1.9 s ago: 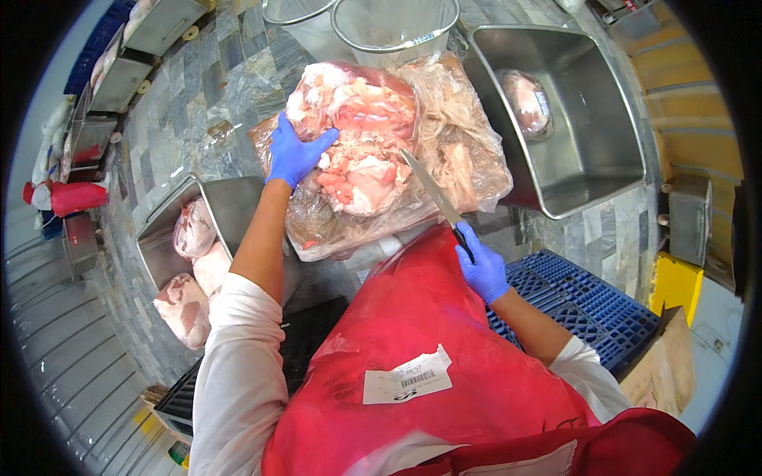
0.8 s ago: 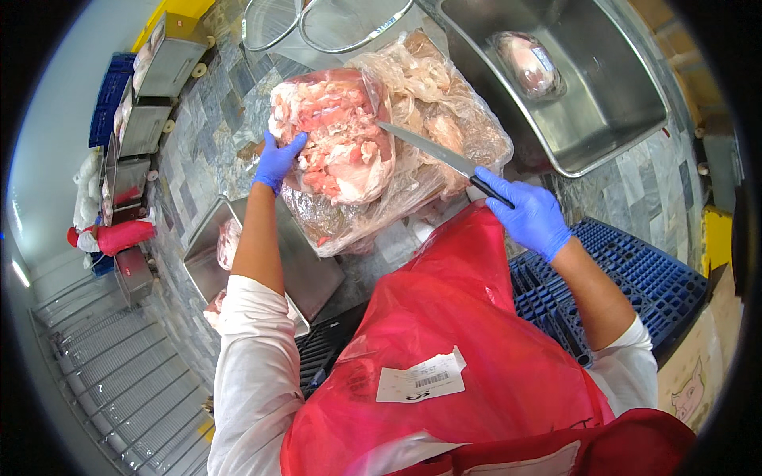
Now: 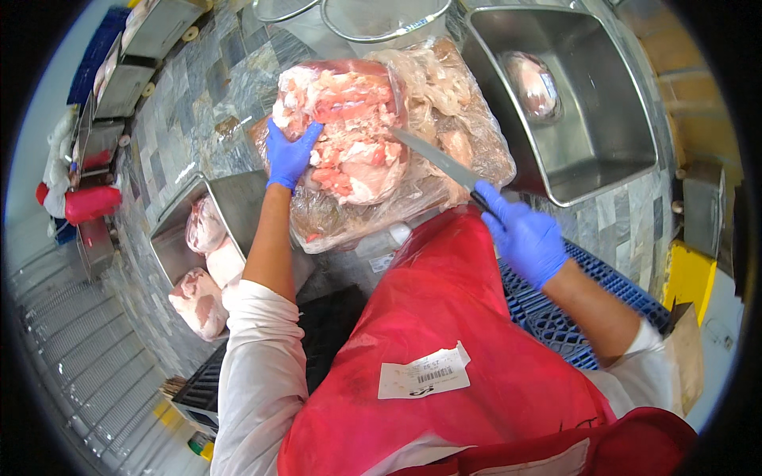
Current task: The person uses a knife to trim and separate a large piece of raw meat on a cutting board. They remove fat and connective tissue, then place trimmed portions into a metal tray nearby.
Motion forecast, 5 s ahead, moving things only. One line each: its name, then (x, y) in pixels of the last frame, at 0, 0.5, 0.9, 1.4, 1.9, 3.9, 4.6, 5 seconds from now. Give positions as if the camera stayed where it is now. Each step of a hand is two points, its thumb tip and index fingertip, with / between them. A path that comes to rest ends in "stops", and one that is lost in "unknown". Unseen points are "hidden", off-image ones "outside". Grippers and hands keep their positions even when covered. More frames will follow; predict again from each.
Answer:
black-handled knife: (455, 171) (420, 170) (461, 189) (479, 147) (450, 152) (413, 167) (429, 165) (430, 155)
left hand: (317, 127)/(274, 117) (321, 129)/(269, 141) (313, 149)/(274, 145) (413, 145)/(395, 117) (388, 178)/(372, 165) (349, 170)/(306, 179) (347, 147)/(300, 134) (356, 150)/(299, 146)
right hand: (488, 217)/(481, 184) (423, 209)/(429, 184) (474, 238)/(478, 214) (502, 213)/(507, 176) (510, 184)/(494, 160) (458, 179)/(439, 174) (492, 202)/(470, 169) (489, 183)/(469, 154)

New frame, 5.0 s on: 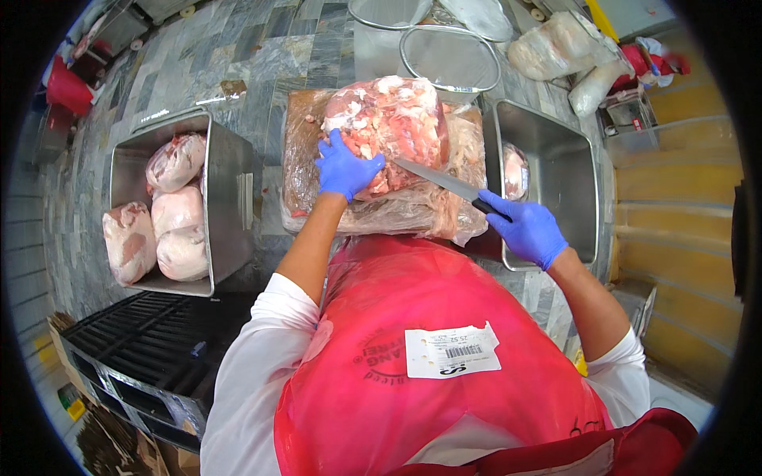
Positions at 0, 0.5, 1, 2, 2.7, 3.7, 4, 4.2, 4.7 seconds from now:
black-handled knife: (455, 186) (440, 201) (412, 180) (449, 192) (396, 165) (444, 200) (438, 193) (437, 186) (415, 185)
left hand: (381, 159)/(331, 131) (387, 164)/(324, 146) (388, 163)/(324, 149) (391, 164)/(324, 146) (386, 161)/(323, 148) (392, 162)/(326, 147) (391, 164)/(326, 146) (392, 164)/(326, 148) (394, 160)/(322, 158)
right hand: (490, 220)/(483, 195) (466, 240)/(467, 216) (431, 227)/(435, 206) (479, 235)/(476, 209) (414, 212)/(419, 190) (472, 248)/(472, 221) (469, 242)/(465, 213) (468, 234)/(464, 205) (426, 236)/(434, 214)

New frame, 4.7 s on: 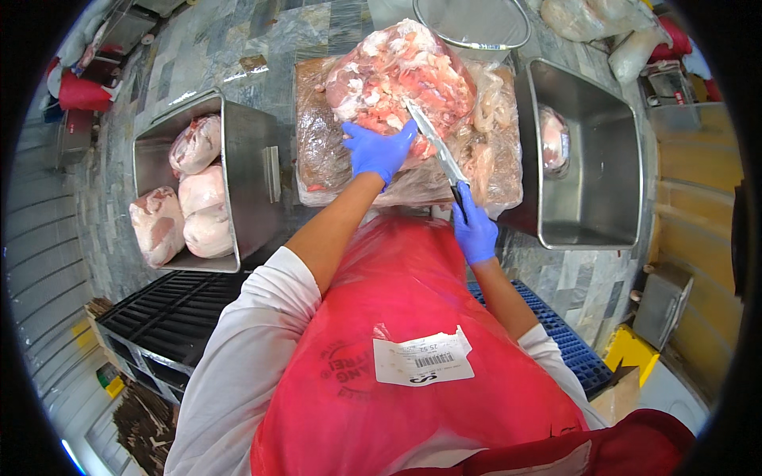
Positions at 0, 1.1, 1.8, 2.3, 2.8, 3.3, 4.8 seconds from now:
black-handled knife: (442, 152) (453, 152) (480, 177) (461, 162) (502, 180) (512, 168) (514, 136)
large piece of raw meat: (400, 87) (403, 89) (405, 91) (400, 92) (396, 91) (401, 94) (372, 112)
crumpled clear plastic meat wrapper: (489, 121) (489, 121) (489, 121) (489, 121) (489, 121) (489, 121) (465, 143)
left hand: (416, 127)/(339, 128) (412, 125)/(338, 121) (407, 126)/(341, 115) (396, 127)/(339, 114) (387, 123)/(343, 105) (469, 161)/(466, 125) (427, 156)/(413, 155)
right hand: (455, 208)/(463, 184) (469, 196)/(472, 170) (506, 229)/(511, 202) (490, 212)/(491, 187) (531, 227)/(541, 195) (525, 213)/(536, 189) (527, 177)/(533, 156)

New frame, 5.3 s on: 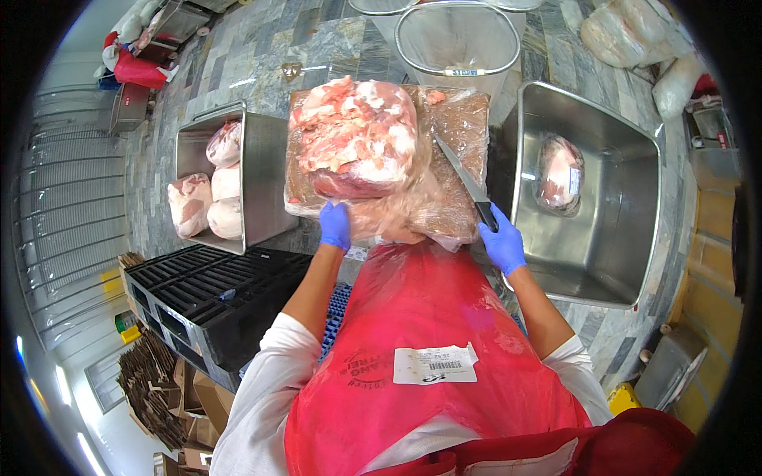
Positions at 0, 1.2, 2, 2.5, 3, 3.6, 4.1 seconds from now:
black-handled knife: (469, 183) (463, 174) (467, 209) (506, 207) (480, 170) (479, 134) (448, 177)
large piece of raw meat: (355, 138) (380, 119) (384, 130) (379, 130) (375, 138) stops
crumpled clear plastic meat wrapper: (393, 212) (353, 135) (397, 169) (453, 140) (448, 164) stops
left hand: (347, 206)/(348, 203) (324, 101)/(331, 92) (396, 116)/(404, 111) (457, 174)/(463, 153) (345, 97)/(337, 90) (347, 106)/(342, 92) (351, 109)/(345, 93)
right hand: (479, 224)/(493, 203) (467, 236)/(481, 215) (475, 263)/(483, 247) (501, 257)/(510, 245) (504, 217)/(501, 191) (521, 160)/(509, 152) (460, 229)/(466, 204)

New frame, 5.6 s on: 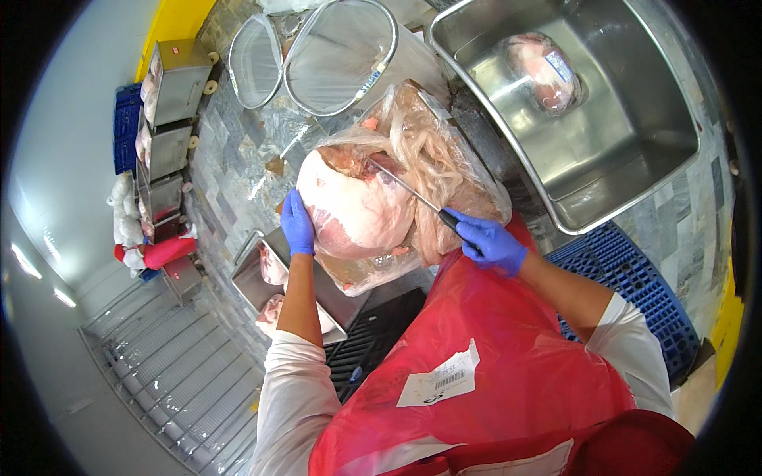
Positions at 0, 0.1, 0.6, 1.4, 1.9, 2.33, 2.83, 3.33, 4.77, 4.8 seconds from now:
black-handled knife: (425, 201) (433, 204) (481, 205) (445, 184) (423, 149) (408, 138) (424, 190) (395, 146) (397, 169) (395, 166)
left hand: (297, 190)/(296, 185) (314, 175)/(303, 167) (367, 159)/(355, 150) (361, 151)/(353, 149) (301, 167)/(287, 159) (307, 195)/(302, 188) (303, 197)/(299, 189) (313, 194)/(301, 184) (320, 195)/(305, 183) (321, 195)/(304, 183)
right hand: (460, 230)/(445, 214) (470, 227)/(449, 219) (512, 231)/(498, 217) (492, 216)/(473, 193) (475, 160)/(451, 150) (462, 135)/(443, 129) (469, 223)/(457, 197) (438, 143)/(431, 137) (427, 168)/(431, 174) (423, 161)/(429, 170)

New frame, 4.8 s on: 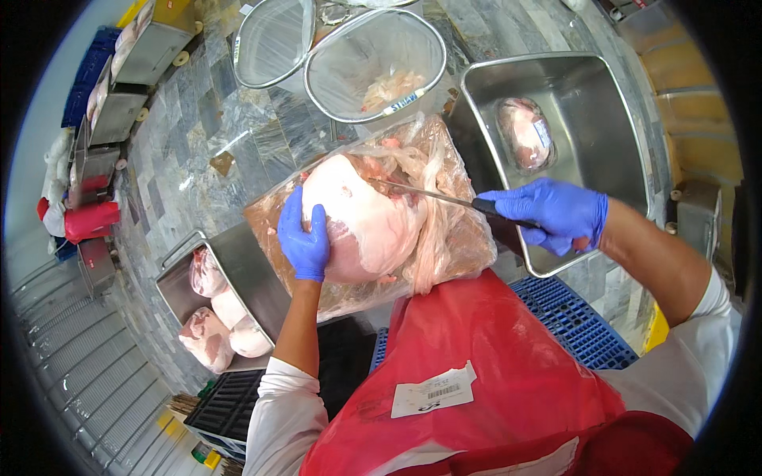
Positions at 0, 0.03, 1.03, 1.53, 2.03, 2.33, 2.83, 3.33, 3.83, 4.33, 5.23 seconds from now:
black-handled knife: (456, 200) (455, 197) (424, 213) (457, 178) (386, 184) (407, 177) (448, 163) (477, 215) (455, 181) (441, 160) (416, 185)
crumpled clear plastic meat wrapper: (435, 202) (435, 202) (435, 202) (435, 202) (435, 202) (435, 202) (435, 202) (449, 180) (462, 160) (436, 157) (436, 157)
left hand: (319, 206)/(300, 189) (320, 206)/(300, 189) (301, 194)/(285, 184) (307, 204)/(290, 191) (303, 211)/(287, 200) (283, 226)/(280, 217) (342, 160)/(316, 155) (352, 144)/(354, 152) (335, 137)/(331, 137) (293, 249)/(280, 244) (296, 232)/(282, 222)
right hand: (498, 207)/(482, 212) (497, 201)/(483, 208) (453, 239)/(439, 222) (498, 182)/(479, 173) (408, 211)/(400, 186) (430, 184)/(411, 183) (489, 191)/(476, 175) (514, 250)/(504, 224) (495, 205)/(480, 190) (495, 180)/(480, 165) (459, 213)/(444, 191)

